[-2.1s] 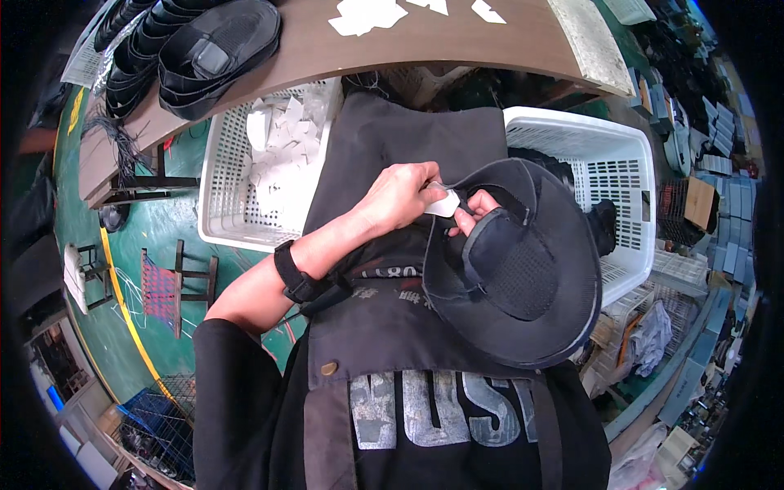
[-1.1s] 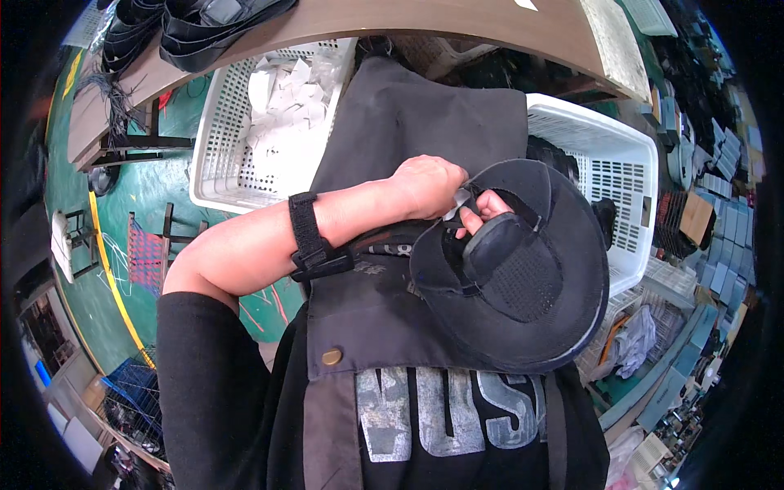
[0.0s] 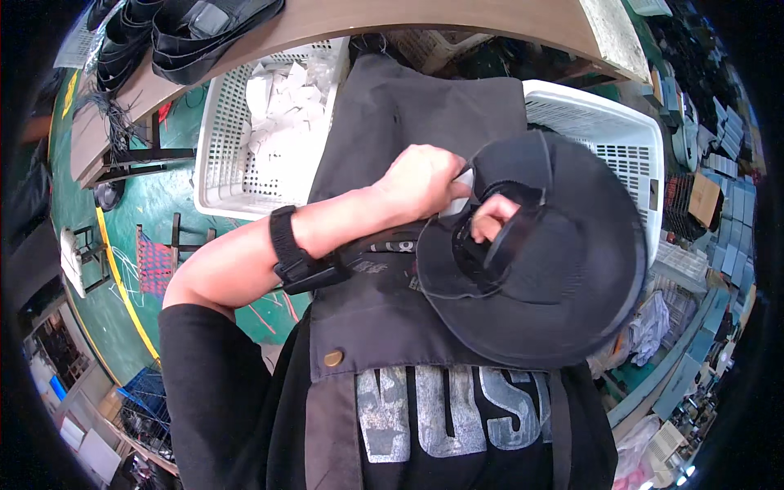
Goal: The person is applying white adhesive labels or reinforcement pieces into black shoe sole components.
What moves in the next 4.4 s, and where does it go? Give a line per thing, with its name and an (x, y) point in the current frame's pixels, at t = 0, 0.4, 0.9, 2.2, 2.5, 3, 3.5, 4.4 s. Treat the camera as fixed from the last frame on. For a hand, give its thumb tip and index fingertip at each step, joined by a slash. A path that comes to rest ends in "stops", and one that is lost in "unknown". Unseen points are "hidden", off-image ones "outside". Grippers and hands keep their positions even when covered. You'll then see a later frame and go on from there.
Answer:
black shoe upper: (537, 251) (547, 257) (517, 0) (211, 6) stops
stack of black shoe uppers: (558, 143) (558, 143) (558, 143) (513, 169) (529, 164) (596, 154) (431, 173) (409, 203)
black shoe upper: hidden hidden hidden hidden hidden hidden (504, 160) (516, 191)
left hand: (459, 190)/(449, 178) (473, 160)/(478, 134) (364, 51)/(394, 33) (289, 101)/(303, 97) (305, 98)/(319, 94) (547, 133)/(531, 84) (348, 180)/(339, 153) (428, 150)/(433, 123)
right hand: (468, 210)/(472, 207) (492, 184)/(493, 170) (517, 161)/(508, 145) (547, 153)/(555, 164) (557, 159)/(565, 171) (584, 176)/(599, 184) (473, 196)/(484, 161) (582, 189)/(587, 190)

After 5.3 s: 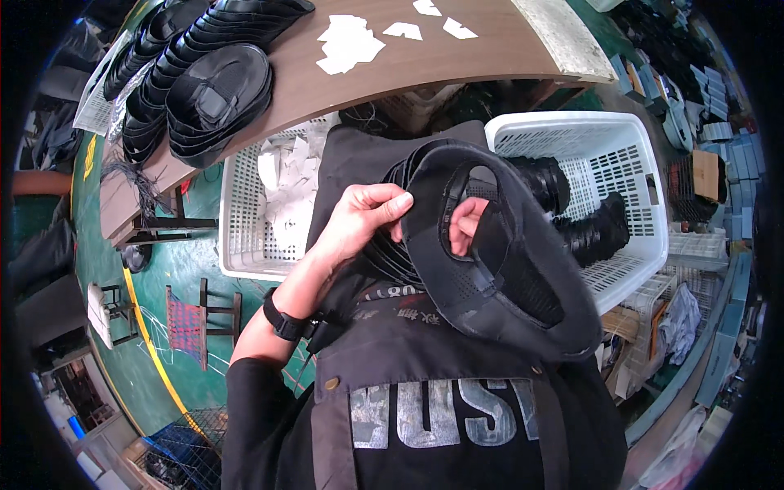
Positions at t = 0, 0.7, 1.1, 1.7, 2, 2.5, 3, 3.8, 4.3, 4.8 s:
black shoe upper: (502, 251) (514, 217) (497, 188) (502, 176) (507, 175) (506, 212) (492, 250) (498, 259) stops
white reinforcement piece: hidden hidden hidden hidden (406, 93) (438, 170) (423, 184) (428, 199) (439, 196) (443, 185)
left hand: (409, 201)/(410, 218) (440, 194)/(436, 210) (424, 156)/(413, 166) (363, 43)/(355, 33) (399, 93)/(400, 83) (439, 165)/(423, 169) (432, 177)/(421, 169) (439, 187)/(424, 173) (426, 211)/(418, 196) (436, 192)/(428, 183)
right hand: (454, 222)/(449, 218) (431, 203)/(438, 180) (438, 148)/(445, 139) (442, 153)/(448, 144) (457, 159)/(462, 150) (461, 182)/(465, 176) (439, 195)/(442, 196) (444, 196)/(452, 203) (440, 198)/(450, 210) (432, 194)/(441, 206)

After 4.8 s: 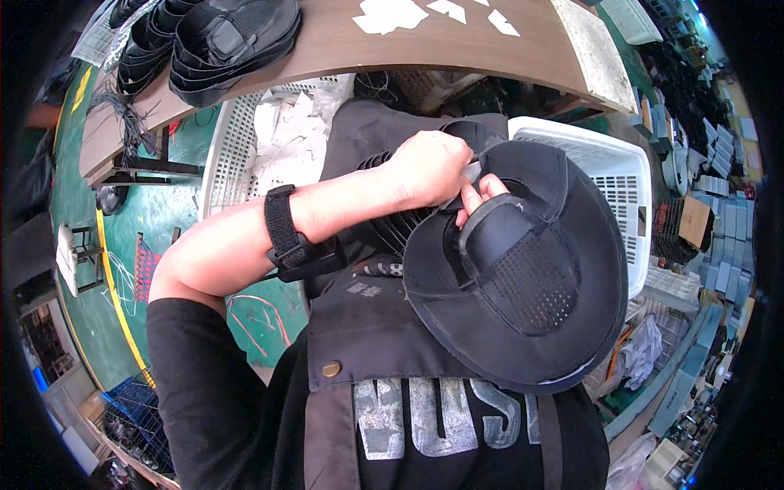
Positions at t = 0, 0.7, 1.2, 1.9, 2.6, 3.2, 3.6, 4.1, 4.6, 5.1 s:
black shoe upper: (519, 266) (537, 271) outside (239, 28) (228, 34) stops
black shoe upper: hidden hidden (483, 189) (484, 193) (543, 210) (538, 277) (540, 243) (534, 240) (537, 238) (542, 234)
left hand: (461, 181)/(453, 169) (468, 142)/(484, 115) (315, 35)/(334, 19) (202, 77)/(209, 69) (442, 152)/(445, 152) (470, 209)/(473, 212) (455, 168)/(456, 172) (391, 24)/(396, 15) (394, 15)/(390, 7) (494, 161)/(480, 154)
right hand: (457, 181)/(463, 196) (500, 182)/(502, 159) (534, 185)/(535, 172) (538, 210)/(546, 208) (618, 279)/(616, 254) (501, 214)/(479, 197) (483, 186)/(484, 175) (493, 178)/(495, 174) (493, 182)/(498, 180) (503, 180)/(511, 181)

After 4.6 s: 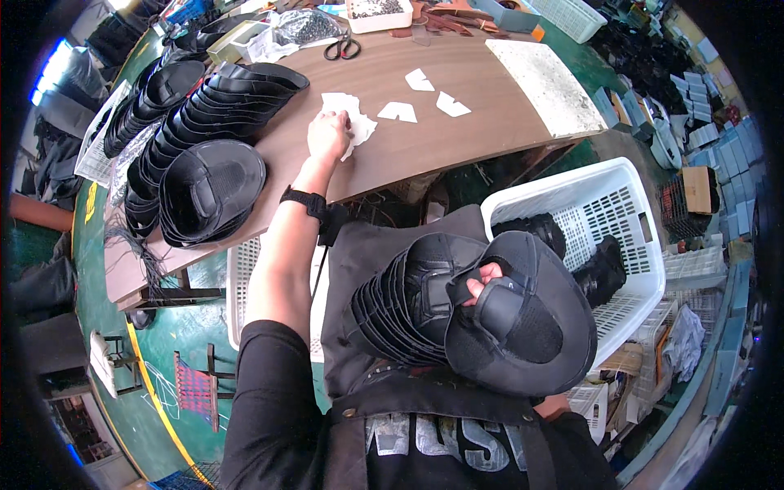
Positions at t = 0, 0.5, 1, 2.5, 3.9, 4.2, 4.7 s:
black shoe upper: (523, 314) (523, 313) (509, 337) (538, 324) (527, 340) (519, 338) (529, 336)
white reinforcement piece: hidden (461, 277) (446, 297) (444, 307) (453, 293) (446, 302) (437, 304)
left hand: (350, 134)/(344, 126) (457, 274)/(444, 270) (442, 296)/(437, 283) (444, 304)/(431, 294) (450, 303)/(435, 291) (451, 292)/(437, 282) (449, 301)/(438, 286)
right hand: (471, 278)/(476, 272) (475, 279)/(483, 277) (461, 290)/(469, 288) (460, 293)/(469, 288) (460, 289)/(470, 283) (458, 288)/(466, 286) (472, 299)/(474, 290)

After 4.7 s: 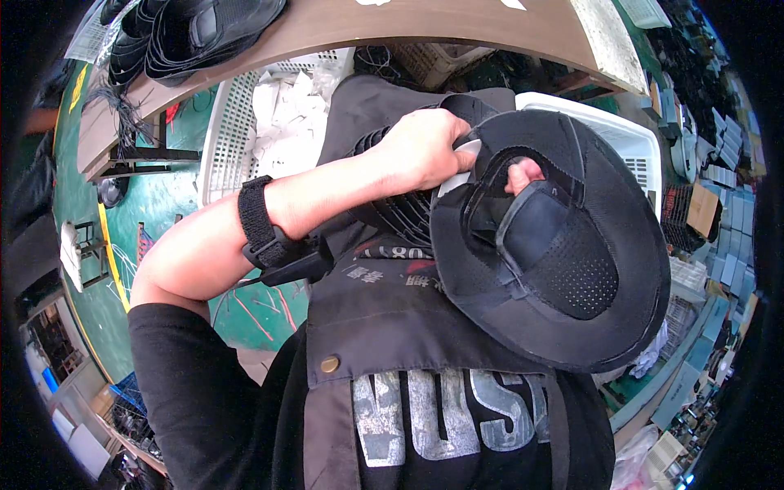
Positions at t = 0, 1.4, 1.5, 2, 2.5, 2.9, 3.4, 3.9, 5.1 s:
black shoe upper: (551, 241) outside (216, 10) (223, 21) stops
black shoe upper: hidden (486, 169) (485, 172) (529, 164) (532, 207) (544, 249) (550, 234) (552, 229) (532, 236)
left hand: (478, 165)/(466, 149) (187, 35)/(195, 28) (162, 62)/(168, 61) (419, 139)/(416, 111) (455, 142)/(452, 147) (482, 150)/(480, 170) (483, 111)/(473, 114) outside (479, 153)/(455, 143)
right hand: (500, 177)/(502, 169) (536, 188)/(550, 164) (535, 186)/(554, 163) (601, 193)/(611, 203) (615, 286)/(607, 259) (500, 183)/(479, 168) (515, 158)/(504, 151) (513, 153)/(504, 149) (496, 161)/(494, 158)

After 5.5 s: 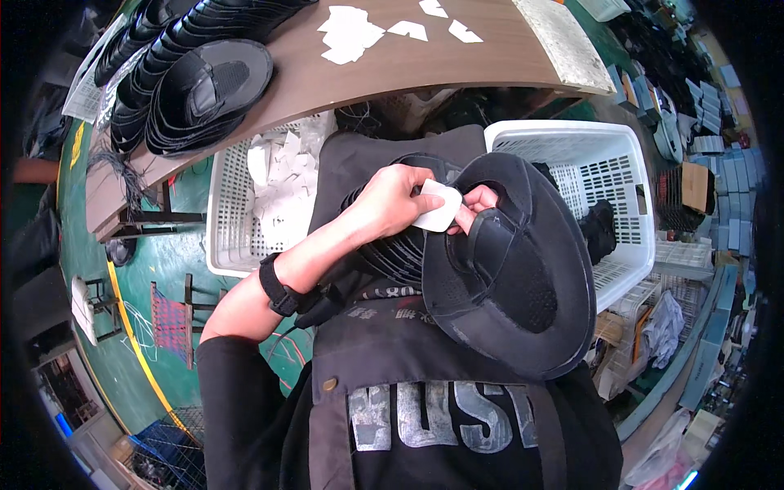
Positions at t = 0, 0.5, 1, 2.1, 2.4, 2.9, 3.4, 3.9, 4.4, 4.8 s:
black shoe upper: (511, 266) (513, 270) (543, 256) (528, 271) (517, 271) (520, 274) (519, 273) (509, 275) (526, 252) (523, 262)
white reinforcement piece: (437, 206) (435, 217) (451, 210) (460, 224) (459, 214) (463, 210) (460, 206) (456, 213) (459, 202) (461, 207)
left hand: (440, 200)/(432, 195) (439, 215)/(425, 210) (460, 202)/(449, 213) (469, 210)/(450, 199) (467, 214)/(451, 199) (462, 221)/(444, 214) (457, 217)/(439, 221) (447, 232)/(427, 222) (457, 202)/(456, 182) (461, 196)/(445, 191)
right hand: (456, 206)/(455, 210) (456, 210)/(459, 213) (473, 202)/(478, 203) (473, 208)/(478, 210) (467, 208)/(473, 209) (471, 202)/(479, 201) (475, 194)/(481, 196) (466, 200)/(476, 203) (471, 189)/(479, 195) (473, 191)/(480, 193)

